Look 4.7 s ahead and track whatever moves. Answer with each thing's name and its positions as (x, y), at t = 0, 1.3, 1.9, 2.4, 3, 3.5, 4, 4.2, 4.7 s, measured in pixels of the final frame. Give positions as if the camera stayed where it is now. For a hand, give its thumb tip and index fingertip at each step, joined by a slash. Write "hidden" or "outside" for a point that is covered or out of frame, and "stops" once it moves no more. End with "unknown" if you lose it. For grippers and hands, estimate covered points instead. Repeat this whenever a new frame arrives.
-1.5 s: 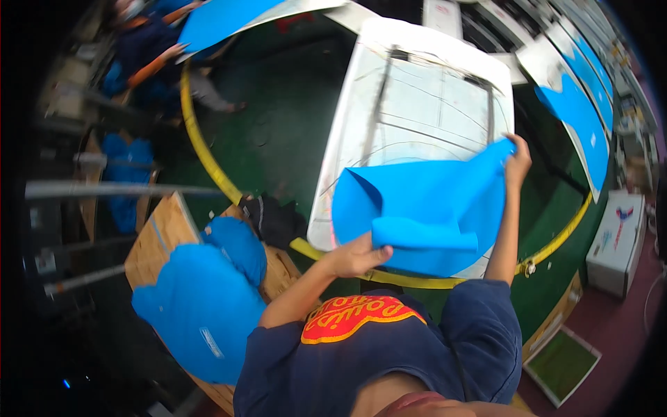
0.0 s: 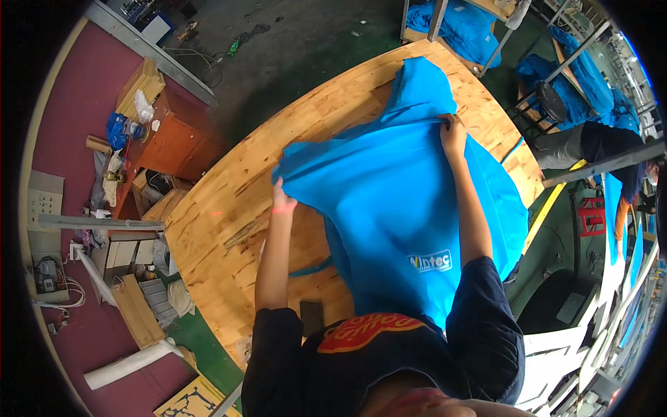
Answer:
blue fabric panel with Wintec logo: (401, 203) (426, 236) (443, 225) (461, 225) (452, 226) (438, 224) (432, 215) (440, 202) (440, 202)
left hand: (277, 171)/(292, 164) (410, 327)/(411, 325) (483, 254)/(486, 252) (507, 215)/(512, 212) (484, 273)/(498, 261) (421, 341)/(433, 334) (416, 350)/(430, 341) (414, 355)/(429, 344) (530, 320)/(523, 313)
right hand: (447, 122)/(442, 115) (531, 231)/(532, 232) (520, 252)/(520, 248) (517, 260)/(519, 253) (504, 272)/(502, 272) (498, 283)/(495, 286) (479, 300)/(478, 295) (489, 315)/(492, 311) (525, 382)/(527, 379)

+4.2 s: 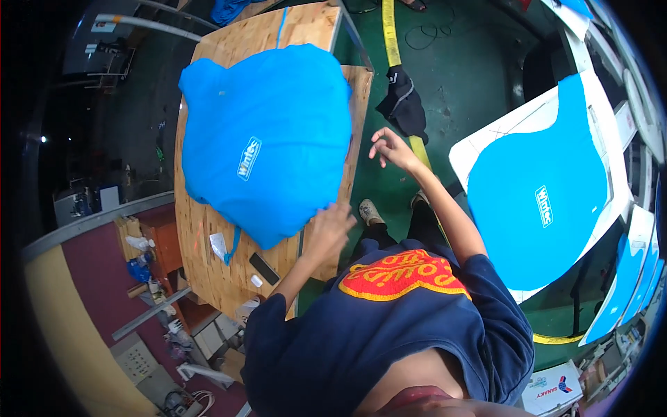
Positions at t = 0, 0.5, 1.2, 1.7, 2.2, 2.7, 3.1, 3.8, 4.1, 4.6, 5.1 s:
blue fabric panel with Wintec logo: (540, 198) (540, 198) (579, 194) (529, 225) (367, 353) (110, 349) (197, 157) (204, 157) (215, 162) (199, 186) (209, 132)
left hand: (344, 242)/(349, 222) (460, 108)/(455, 109) (580, 84)/(571, 85) (524, 270)/(527, 258) (220, 345)/(234, 355) (130, 276)/(120, 261) (181, 209)/(182, 195) (203, 208)/(200, 205) (275, 212)/(269, 205) (259, 239)/(258, 240) (225, 82)/(227, 81)
right hand: (378, 147)/(376, 141) (557, 187)/(556, 182) (580, 222)/(580, 216) (574, 258)/(580, 254) unknown

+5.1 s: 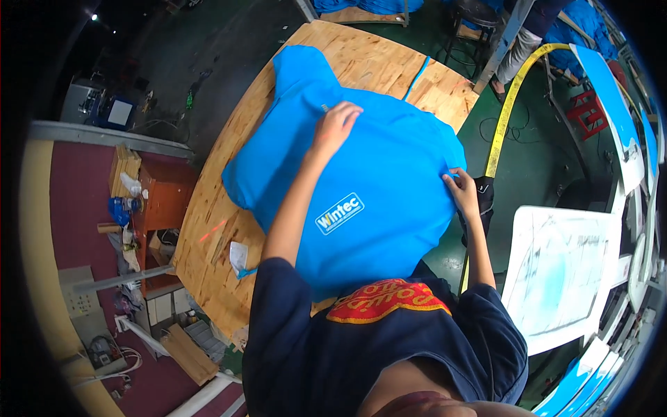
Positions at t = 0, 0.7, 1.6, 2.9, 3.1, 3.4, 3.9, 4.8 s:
blue fabric panel with Wintec logo: (339, 182) (380, 152) (328, 228) (525, 219) stops
blue fabric panel with Wintec logo: (563, 388) (563, 388) (563, 388) (563, 388) (563, 388) (548, 315) (569, 351) (439, 416)
left hand: (359, 114)/(360, 112) (371, 102)/(373, 93) (369, 297)/(371, 289) (562, 218)/(561, 207) (586, 237)/(573, 242) (603, 238)/(598, 237) (596, 302)/(593, 304) (344, 412)/outside
right hand: (444, 177)/(449, 177) (447, 171)/(453, 171) (445, 219)/(444, 214) (545, 308)/(545, 305) (548, 311)/(552, 308) (601, 358)/(605, 349) (581, 351)/(591, 347) outside

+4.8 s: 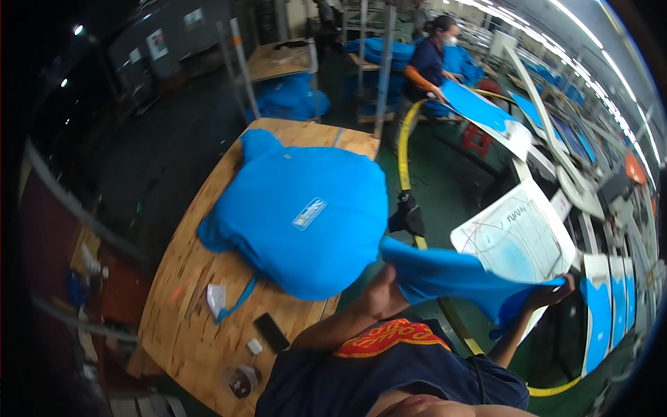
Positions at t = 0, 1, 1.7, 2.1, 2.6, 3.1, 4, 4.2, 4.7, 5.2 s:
blue fabric panel with Wintec logo: (474, 284) (277, 202) (280, 196) (290, 202) (298, 206) (301, 201) (307, 204) (309, 202) (308, 210) (315, 200)
left hand: (379, 268)/(421, 254) (191, 228)/(198, 219) (241, 233)/(238, 230) (327, 259)/(323, 251) (332, 265)/(327, 259) (325, 268)/(321, 265) (361, 255)/(356, 249) (367, 262)/(364, 257) (352, 197)/(349, 189) (336, 158)/(339, 152)
right hand: (562, 277)/(564, 275) (270, 144)/(269, 142) (317, 166)/(315, 159) (377, 183)/(383, 179) (381, 179)/(383, 178) (383, 174)/(384, 172) (385, 190)/(386, 193) (387, 188)/(388, 190) (392, 214)/(394, 218) (472, 265)/(468, 265)

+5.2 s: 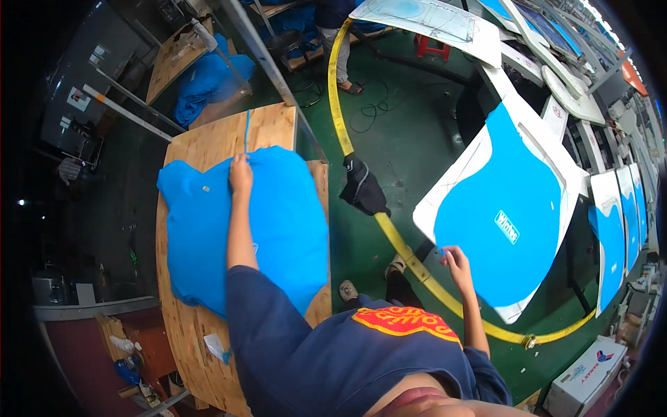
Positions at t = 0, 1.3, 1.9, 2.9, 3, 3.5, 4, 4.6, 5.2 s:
blue fabric panel with Wintec logo: (502, 214) (530, 208) (512, 296) (208, 253) (219, 249) (236, 252) (223, 247) (227, 250) (227, 230)
left hand: (247, 164)/(248, 154) (540, 166)/(532, 171) (473, 354)/(495, 346) (137, 318)/(136, 303) (151, 307)/(152, 293) (174, 300)/(176, 292) (259, 310)/(252, 305) (274, 320)/(272, 321) (198, 184)/(199, 170)
right hand: (447, 252)/(443, 250) (551, 208)/(559, 200) (602, 255)/(608, 247) (150, 165)/(143, 166) (169, 176)/(166, 176) (175, 194)/(170, 194) (274, 194)/(280, 190) (259, 174)/(262, 170) (258, 158)/(256, 156)

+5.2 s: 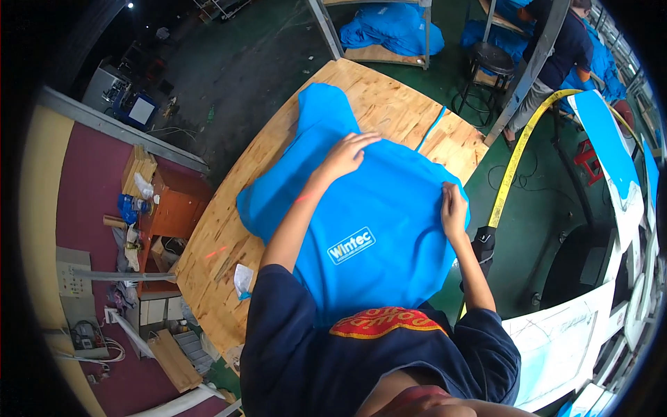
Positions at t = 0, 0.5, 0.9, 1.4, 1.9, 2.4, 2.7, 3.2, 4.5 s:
blue fabric panel with Wintec logo: (354, 214) (383, 172) (392, 174) (380, 213) (331, 259) (325, 268) (328, 273) (328, 275) (542, 293)
left hand: (364, 152)/(377, 139) (351, 148)/(357, 143) (367, 147)/(373, 135) (375, 292)/(381, 271) (311, 301)/(304, 288) (306, 298)/(303, 298) (306, 310)/(286, 294) (323, 320)/(298, 303) (577, 281)/(564, 288)
right hand: (446, 188)/(446, 185) (449, 184)/(447, 182) (448, 194)/(452, 193) (465, 217)/(468, 217) (460, 223)/(461, 229) (465, 245)/(459, 246) (465, 248)/(460, 253) (453, 258)/(453, 256) (518, 366)/(532, 362)

